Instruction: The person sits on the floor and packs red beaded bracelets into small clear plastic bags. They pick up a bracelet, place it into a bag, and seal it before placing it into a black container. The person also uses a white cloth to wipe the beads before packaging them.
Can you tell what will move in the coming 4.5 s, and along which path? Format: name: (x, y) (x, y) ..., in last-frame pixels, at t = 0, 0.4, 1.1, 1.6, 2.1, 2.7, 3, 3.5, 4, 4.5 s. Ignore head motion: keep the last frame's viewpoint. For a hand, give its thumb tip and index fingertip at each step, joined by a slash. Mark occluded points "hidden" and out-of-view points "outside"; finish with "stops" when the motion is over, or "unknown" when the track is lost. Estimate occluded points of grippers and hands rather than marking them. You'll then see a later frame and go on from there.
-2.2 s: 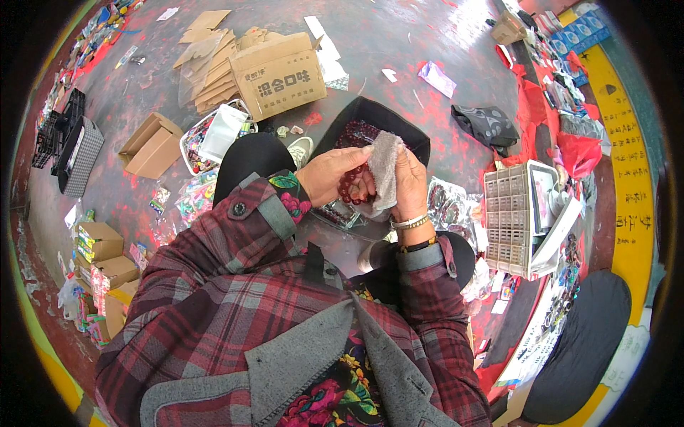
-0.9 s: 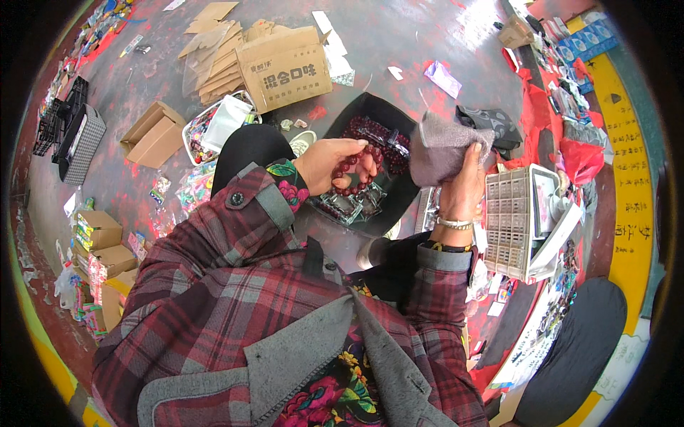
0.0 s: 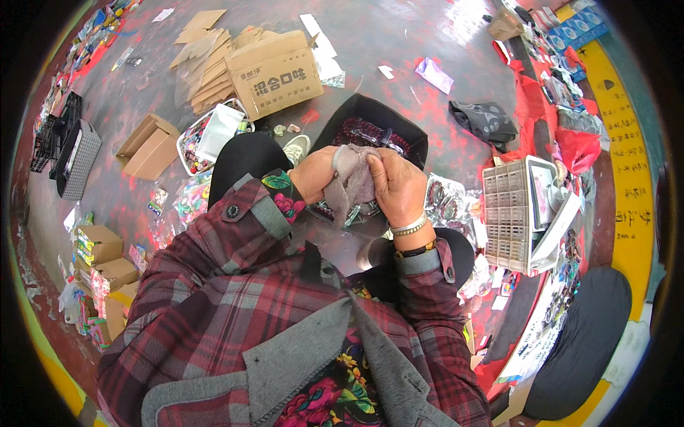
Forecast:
red beaded bracelet: (356, 170) (359, 168) (355, 163) (356, 188) (363, 175) (366, 178) (359, 168) (358, 185) (365, 173) (359, 179)
grayish-white wiping cloth: (351, 179) (402, 151) (382, 163) (380, 171) (390, 171) (384, 176) (383, 166) (384, 180) (404, 164) (385, 177)
left hand: (358, 155)/(373, 159) (342, 145)/(361, 149) (340, 135)/(358, 148) (368, 157)/(367, 175) (362, 153)/(370, 161) (368, 161)/(378, 166) (356, 146)/(368, 145) (366, 159)/(370, 167) (359, 150)/(371, 151) (363, 154)/(371, 160)
right hand: (371, 158)/(378, 152) (437, 141)/(421, 133) (393, 152)/(386, 141) (379, 158)/(372, 154) (402, 147)/(385, 147) (398, 150)/(386, 152) (394, 154)/(381, 144) (382, 170)/(374, 153) (426, 149)/(417, 139) (385, 161)/(381, 150)

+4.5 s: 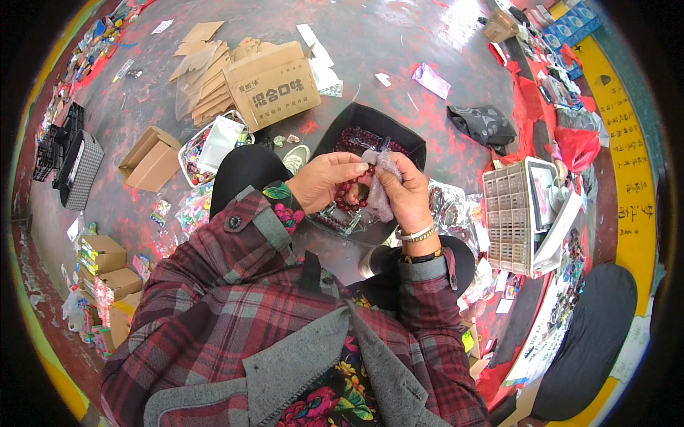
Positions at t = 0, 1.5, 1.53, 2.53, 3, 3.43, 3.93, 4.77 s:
red beaded bracelet: (355, 188) (353, 175) (353, 175) (354, 178) (360, 178) (347, 180) (352, 199) (335, 165)
grayish-white wiping cloth: (381, 185) (377, 187) (373, 190) (383, 187) (400, 182) (367, 190) (381, 188) (373, 185)
left hand: (358, 163)/(367, 169) (347, 147)/(356, 170) (348, 149)/(357, 172) (348, 153)/(358, 171) (347, 149)/(362, 168) (341, 151)/(346, 179) (362, 162)/(359, 191) (330, 132)/(337, 157)
right hand: (380, 169)/(376, 159) (385, 166)/(378, 153) (383, 166)/(376, 153) (382, 168)/(376, 153) (417, 153)/(407, 151) (380, 161)/(364, 151) (391, 159)/(380, 161) (394, 155)/(379, 156)

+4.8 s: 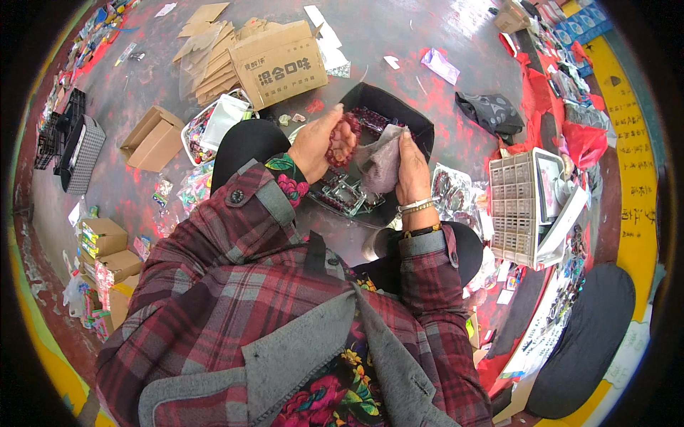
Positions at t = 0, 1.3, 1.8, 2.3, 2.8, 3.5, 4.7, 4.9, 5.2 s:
red beaded bracelet: (343, 141) (345, 153) (371, 166) (398, 139) (379, 143) (376, 160) (373, 185) (389, 194) (396, 176)
grayish-white wiping cloth: (383, 162) (337, 217) stops
left hand: (338, 107)/(345, 133) (343, 110)/(341, 145) (360, 128)/(369, 159) (364, 137)/(374, 139) (354, 132)/(359, 140) (357, 148)/(358, 157) (355, 176)/(351, 185) (309, 127)/(311, 139) (209, 137)/(210, 139)
right hand: (404, 134)/(388, 135) (368, 144)/(358, 144) (390, 150)/(387, 142) (432, 133)/(427, 129) (401, 142)/(408, 128) (366, 171)/(362, 146) (364, 198)/(367, 187) (373, 200)/(376, 201) (381, 178)/(382, 181)

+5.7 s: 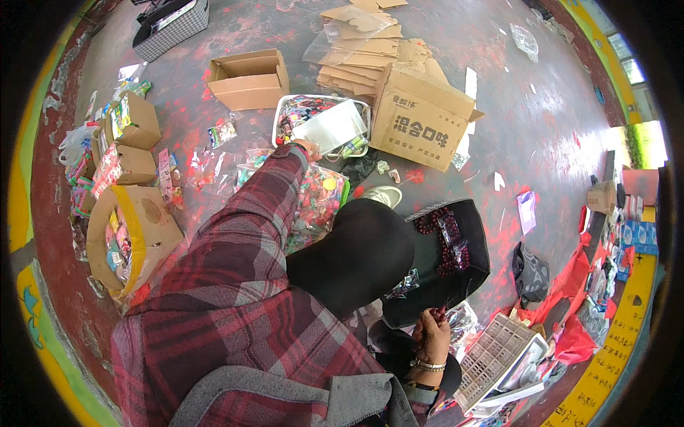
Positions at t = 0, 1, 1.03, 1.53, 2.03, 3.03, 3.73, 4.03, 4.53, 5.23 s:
red beaded bracelet: (436, 316) (435, 318) (435, 318) (435, 318) (434, 319) (432, 315) (434, 317) (437, 323) (451, 337) (466, 363)
small clear plastic bag: hidden hidden hidden hidden hidden hidden (302, 123) (309, 108) (448, 189) (404, 352)
left hand: (314, 143)/(313, 144) (308, 133)/(303, 135) (304, 132)/(299, 134) (302, 134)/(300, 134) (312, 137)/(309, 135) (310, 136)/(305, 137) (299, 122)/(300, 121) (301, 107)/(300, 104) (419, 180)/(422, 181) (418, 344)/(413, 334)
right hand: (428, 311)/(425, 314) (426, 313)/(424, 316) (426, 313)/(424, 316) (426, 313)/(424, 316) (424, 313)/(422, 316) (421, 312)/(420, 313) (423, 314)/(421, 316) (427, 318)/(425, 320) (443, 330)/(444, 332) (461, 356)/(474, 342)

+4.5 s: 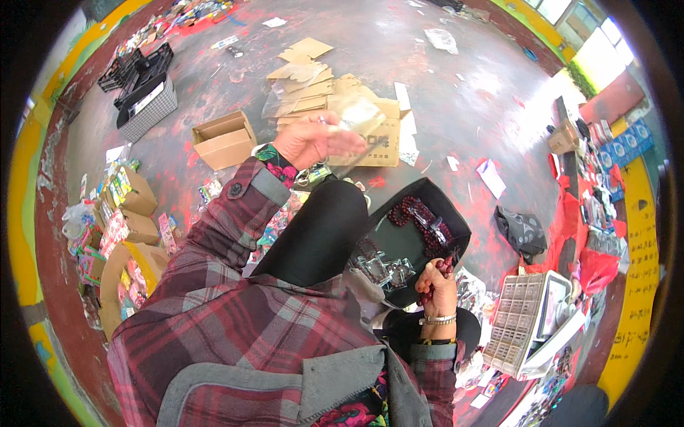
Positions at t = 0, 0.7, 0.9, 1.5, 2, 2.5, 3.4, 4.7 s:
red beaded bracelet: (441, 269) (466, 282) (448, 282) (442, 281) (436, 283) (432, 281) (451, 279) (475, 255)
small clear plastic bag: (353, 128) (396, 281) (395, 282) (397, 283) (397, 286) (393, 285) (402, 278) (440, 252)
left hand: (334, 129)/(337, 130) (403, 266)/(396, 261) (392, 270)/(390, 262) (412, 264)/(413, 261) (414, 274)/(411, 270) (409, 272)/(408, 269) (428, 262)/(424, 261) (447, 219)/(445, 230)
right hand: (430, 264)/(433, 267) (454, 275)/(460, 260) (428, 281)/(438, 268) (431, 277)/(432, 277) (424, 279)/(425, 280) (421, 280)/(422, 279) (439, 273)/(437, 276) (463, 249)/(463, 248)

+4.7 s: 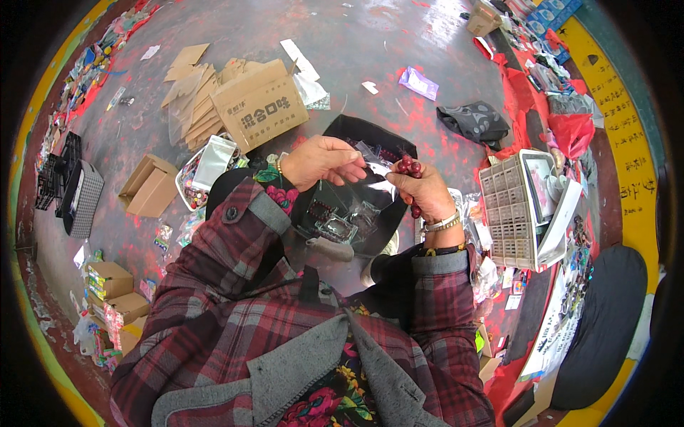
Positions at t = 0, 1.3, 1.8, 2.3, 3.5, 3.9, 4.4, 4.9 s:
red beaded bracelet: (409, 175) (392, 176) (398, 175) (398, 179) (371, 201) (380, 186) (399, 186) (387, 200)
small clear plastic bag: (366, 190) (365, 202) (361, 205) (366, 210) (359, 158) (349, 152) (337, 148) (341, 157)
left hand: (354, 153)/(361, 164) (365, 176)/(365, 177) (365, 177)/(365, 180) (359, 185)/(362, 178) (351, 168)/(347, 155) (349, 152)/(339, 153) (335, 152)/(331, 150) (341, 173)/(341, 165)
right hand: (391, 175)/(391, 174) (377, 179)/(379, 178) (380, 177)/(381, 177) (382, 181)/(382, 176) (380, 190)/(375, 179) (390, 183)/(385, 169) (382, 185)/(384, 170) (371, 180)/(366, 173)

